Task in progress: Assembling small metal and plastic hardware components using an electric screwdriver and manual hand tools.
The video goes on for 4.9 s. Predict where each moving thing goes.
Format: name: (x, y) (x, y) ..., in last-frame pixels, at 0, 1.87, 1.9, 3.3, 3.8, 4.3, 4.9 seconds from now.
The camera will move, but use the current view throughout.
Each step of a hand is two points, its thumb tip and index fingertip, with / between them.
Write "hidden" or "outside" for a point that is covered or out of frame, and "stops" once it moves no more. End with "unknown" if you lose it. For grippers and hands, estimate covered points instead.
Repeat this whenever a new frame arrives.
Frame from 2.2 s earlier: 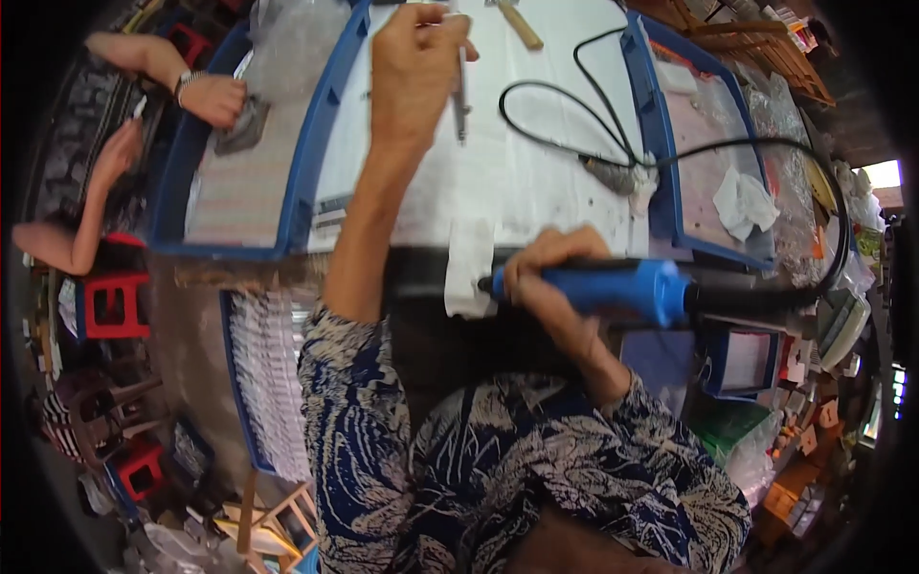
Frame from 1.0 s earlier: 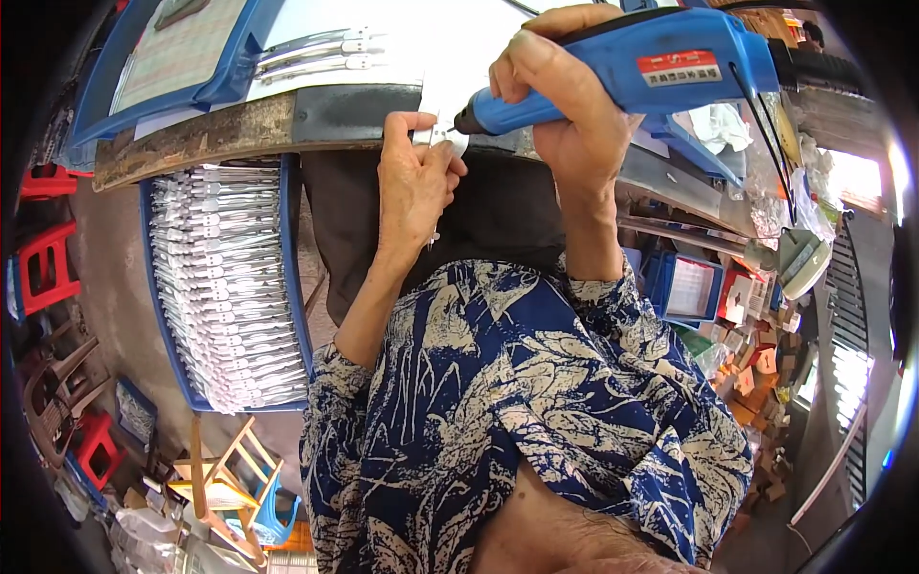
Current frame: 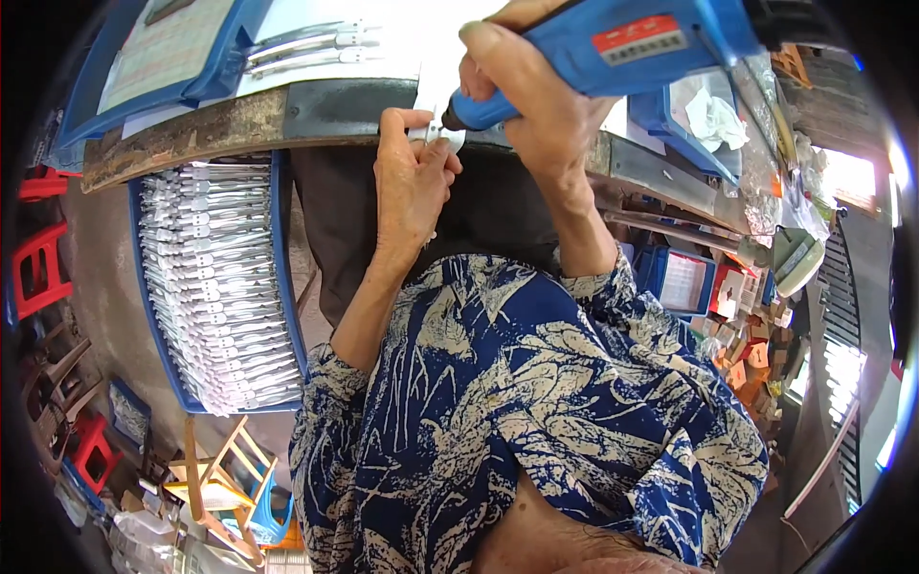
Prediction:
blue electric screwdriver: (603, 46) (569, 31) (564, 34) (611, 134) (612, 189) (634, 173) (627, 98)
metal arm with white plastic end: (432, 169) (428, 163) (427, 165) (324, 32) hidden hidden (316, 9)
metal arm with white plastic end: hidden hidden hidden hidden hidden outside (408, 102)
left hand: (448, 140)/(431, 127) (445, 137)/(432, 123) (443, 137)/(430, 123) (344, 20)/(362, 12) outside outside (419, 85)/(408, 71)
right hand: (478, 51)/(461, 36) (421, 58)/(434, 42) (411, 67)/(425, 49) (495, 119)/(530, 92) (492, 163)/(531, 119) (529, 154)/(566, 121) (515, 76)/(544, 51)

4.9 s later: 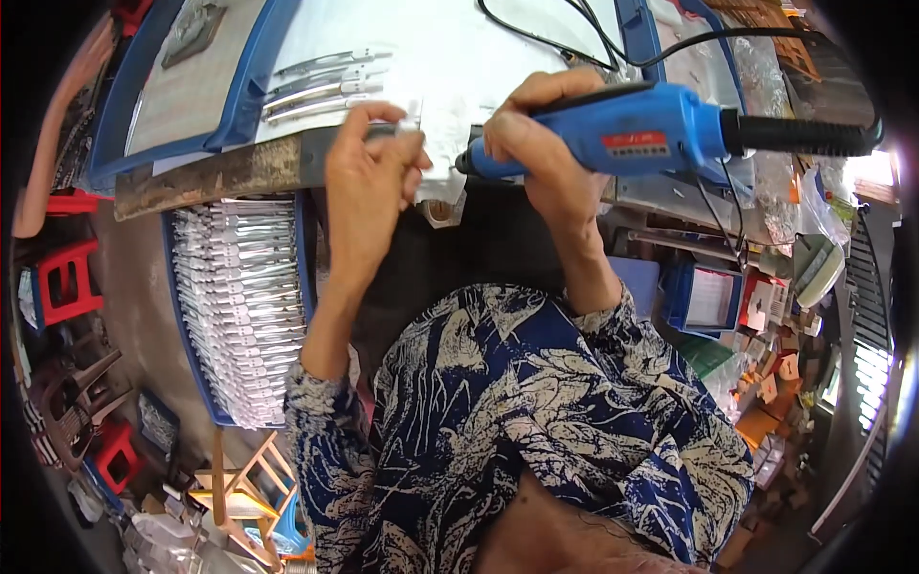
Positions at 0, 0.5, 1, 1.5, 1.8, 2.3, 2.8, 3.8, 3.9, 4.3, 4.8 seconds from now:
blue electric screwdriver: (603, 132) (614, 113) (591, 100) (594, 87) (583, 82) (576, 82) (564, 75) (525, 56) (515, 55) (585, 116) (584, 130)
metal arm with white plastic end: (411, 151) (437, 209) (433, 206) (437, 208) (436, 206) (437, 207) (431, 201) (435, 197) (430, 196) (440, 208) (365, 71)
left hand: (419, 135)/(408, 121) (444, 179)/(435, 160) (449, 175)/(438, 160) (456, 179)/(443, 161) (458, 179)/(445, 162) (454, 176)/(443, 161) (448, 170)/(436, 154) (450, 165)/(438, 151) (446, 166)/(436, 148) (454, 175)/(441, 159) (385, 75)/(385, 59)
right hand: (494, 126)/(521, 96) (507, 104)/(513, 79) (482, 104)/(519, 75) (481, 80)/(502, 64) (481, 63)/(504, 48) (455, 95)/(433, 91) (453, 93)/(482, 71) (394, 105)/(398, 93) (390, 101)/(404, 85) (480, 119)/(502, 91) (475, 137)/(507, 104)

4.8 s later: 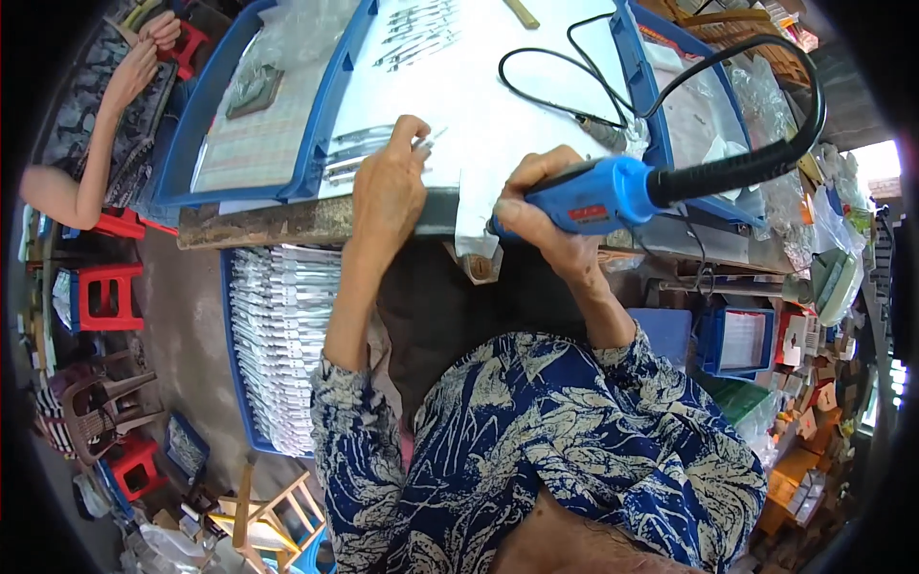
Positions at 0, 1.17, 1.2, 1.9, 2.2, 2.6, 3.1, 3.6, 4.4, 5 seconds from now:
blue electric screwdriver: (582, 198) (596, 276) (597, 277) (592, 268) (591, 250) (593, 242) (601, 211) (607, 202) (613, 184) (600, 190)
metal arm with white plastic end: (408, 151) (372, 132) stops
metal arm with white plastic end: hidden hidden hidden (415, 57) (438, 45) (437, 210) (460, 285) (476, 282) (478, 272) (483, 276)
left hand: (425, 152)/(424, 138) (438, 65)/(441, 55) (436, 65)/(440, 53) (437, 50)/(442, 39) (442, 52)/(436, 39) (451, 172)/(444, 160) (468, 257)/(462, 246) (483, 253)/(473, 233) stops
right hand: (495, 210)/(519, 182) (509, 274)/(528, 240) (509, 274)/(530, 239) (504, 267)/(530, 243) (508, 249)/(534, 231) (512, 247)/(536, 223) (511, 211)/(537, 189) (519, 200)/(537, 182) (527, 182)/(532, 159) (505, 200)/(529, 174)

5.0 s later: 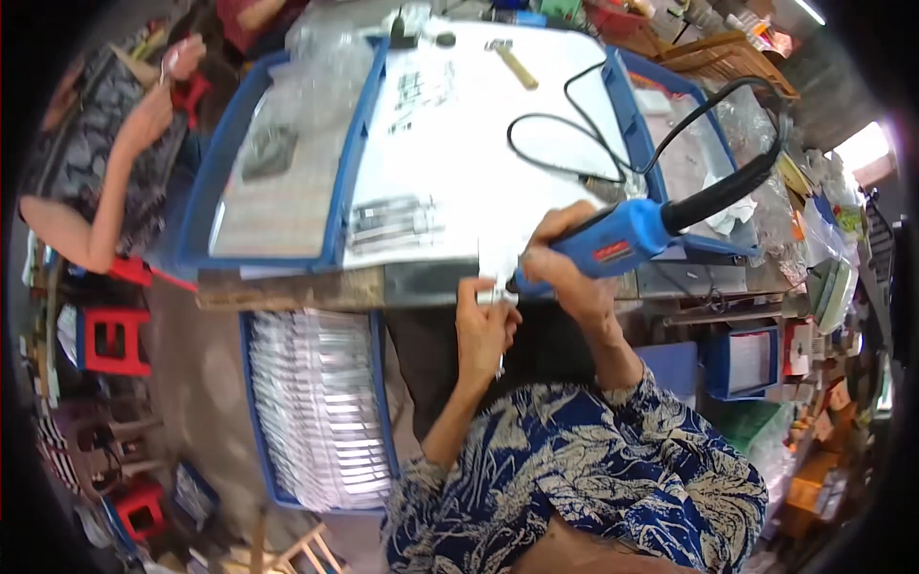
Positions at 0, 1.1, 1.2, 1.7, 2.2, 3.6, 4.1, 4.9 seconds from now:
blue electric screwdriver: (600, 244) (566, 243) (561, 241) (589, 230) (603, 235) (596, 225) (591, 232) (589, 227)
right hand: (522, 259)/(540, 235) (501, 261)/(514, 248) (495, 256)/(511, 247) (521, 246)/(537, 225) (535, 243)/(552, 224) (520, 238)/(524, 220) (527, 267)/(546, 237) (517, 239)/(520, 225)

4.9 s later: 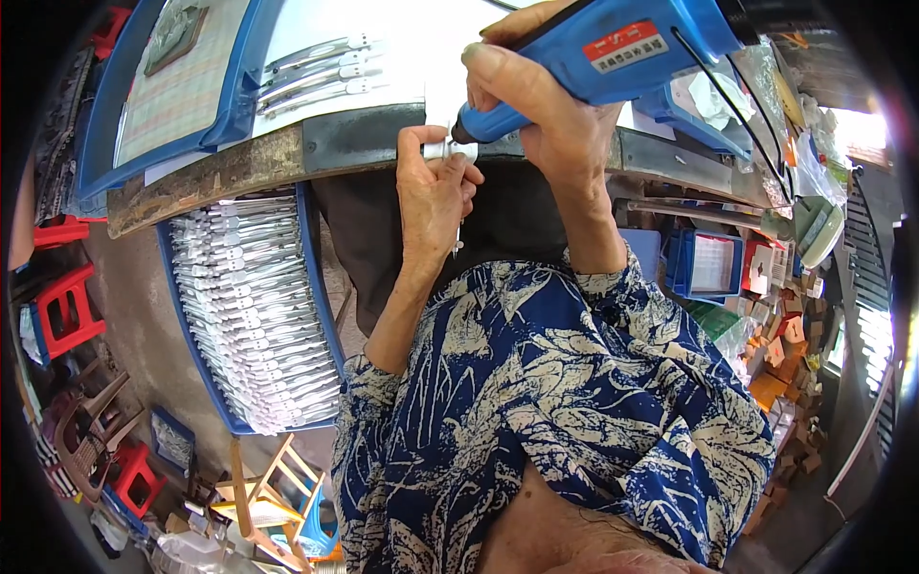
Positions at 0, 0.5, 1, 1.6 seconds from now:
blue electric screwdriver: (596, 55) (546, 49) (603, 68) (595, 105)
metal arm with white plastic end: (452, 188) (451, 187) (452, 189) (359, 76)
left hand: (464, 153)/(447, 139) (459, 151)/(446, 138) (459, 155)/(446, 141) (380, 71)/(375, 58)
right hand: (481, 61)/(485, 43) (422, 78)/(441, 58) (488, 67)/(503, 47) (476, 105)/(506, 72)

